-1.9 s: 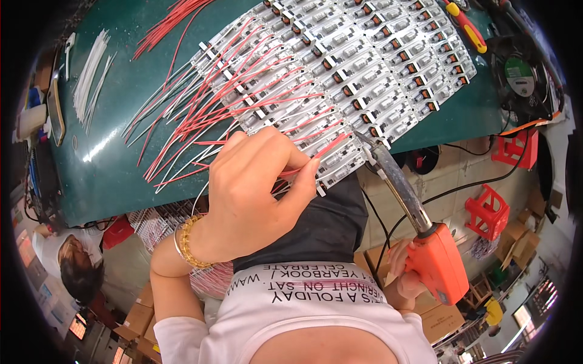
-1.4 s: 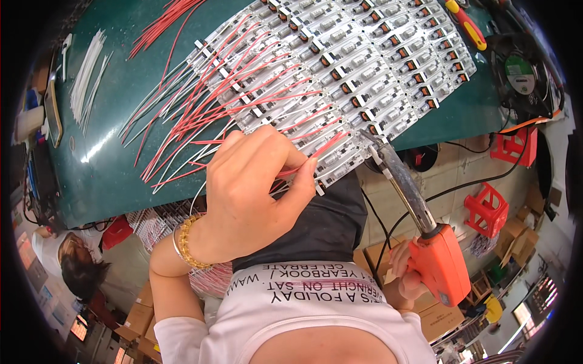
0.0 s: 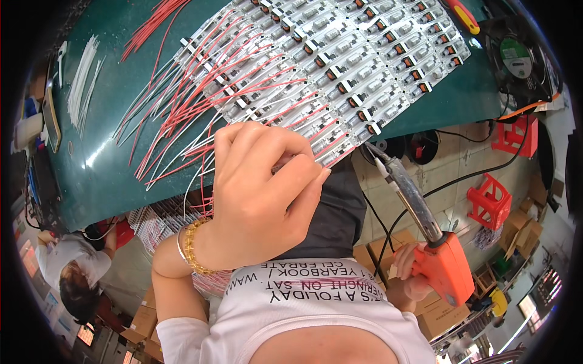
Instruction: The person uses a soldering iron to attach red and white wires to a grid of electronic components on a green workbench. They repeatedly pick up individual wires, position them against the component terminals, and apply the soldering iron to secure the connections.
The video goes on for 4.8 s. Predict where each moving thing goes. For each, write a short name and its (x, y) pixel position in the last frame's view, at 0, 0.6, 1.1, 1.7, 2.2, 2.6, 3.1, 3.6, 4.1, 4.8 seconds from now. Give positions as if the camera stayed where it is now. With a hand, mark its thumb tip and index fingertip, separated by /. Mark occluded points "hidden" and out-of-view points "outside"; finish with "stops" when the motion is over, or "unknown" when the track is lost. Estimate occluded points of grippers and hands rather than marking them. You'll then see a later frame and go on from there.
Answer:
orange soldering gun: (437, 246) (436, 246) (456, 226) (519, 59) (459, 60) (432, 61) (435, 55) (436, 57) outside (475, 40)
bunch of red wires: (157, 20) (157, 20) (157, 20) (157, 20) (157, 20) (157, 20) (157, 20) (157, 20) (157, 20) outside
single red wire: hidden hidden (329, 169) outside outside outside outside outside hidden hidden
left hand: (310, 172)/(310, 176) (312, 173)/(312, 176) (312, 169)/(315, 166) outside outside outside outside outside outside outside
right hand: (416, 294)/(411, 250) (412, 286)/(403, 268) (434, 273)/(436, 215) (515, 143)/(483, 74) (479, 117)/(452, 88) (446, 129)/(440, 104) (449, 126)/(438, 94) (436, 132)/(436, 97) (502, 36)/(497, 33) (464, 91)/(468, 95)

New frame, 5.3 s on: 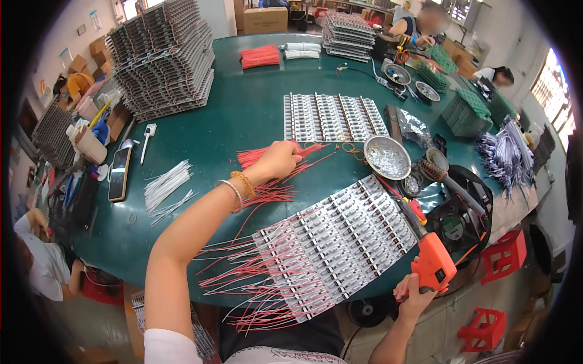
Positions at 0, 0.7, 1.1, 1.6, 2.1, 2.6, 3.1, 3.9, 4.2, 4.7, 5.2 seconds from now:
orange soldering gun: (426, 239) (440, 245) (439, 243) (441, 248) (442, 253) (404, 263) (387, 250) (386, 261) (391, 260) (391, 272) (391, 273)
bunch of red wires: (278, 162) (272, 120) (281, 138) (287, 153) (282, 161) (285, 225) (291, 223) (292, 225) (291, 222) (293, 228) (292, 227)
left hand: (300, 158)/(294, 158) (304, 131)/(297, 132) (287, 172)/(288, 167) (291, 181)/(291, 177) (299, 190)/(298, 188) (312, 219)/(307, 218) (318, 217)/(312, 216) (317, 218)/(313, 217) (317, 215)/(314, 214) (319, 222)/(315, 220) (320, 221)/(315, 220)
right hand: (416, 271)/(418, 258) (424, 274)/(425, 260) (423, 273)/(421, 260) (424, 277)/(424, 263) (424, 284)/(424, 268) (393, 301)/(396, 276) (376, 291)/(383, 278) (369, 295)/(377, 290) (388, 301)/(391, 277) (382, 311)/(391, 287) (368, 314)/(389, 291)

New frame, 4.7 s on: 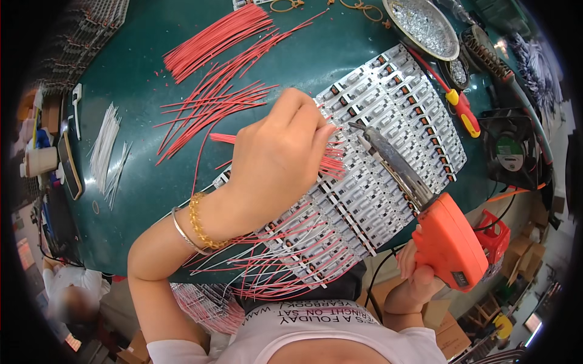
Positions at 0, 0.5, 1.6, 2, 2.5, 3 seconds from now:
orange soldering gun: (432, 206) (429, 203) (434, 212) (436, 214) (443, 215) (429, 221)
bunch of red wires: (279, 152) (277, 151) (285, 161) (285, 161) (293, 173) (293, 170)
left hand: (322, 133)/(315, 130) (323, 130)/(315, 131) (331, 141)/(323, 141) (329, 139)/(323, 142) (336, 153)/(333, 149) (338, 151)/(333, 151)
right hand: (418, 274)/(427, 222) (399, 268)/(423, 223) (417, 272)/(427, 230) (418, 273)/(432, 228) (431, 276)/(428, 225) (413, 280)/(426, 235)

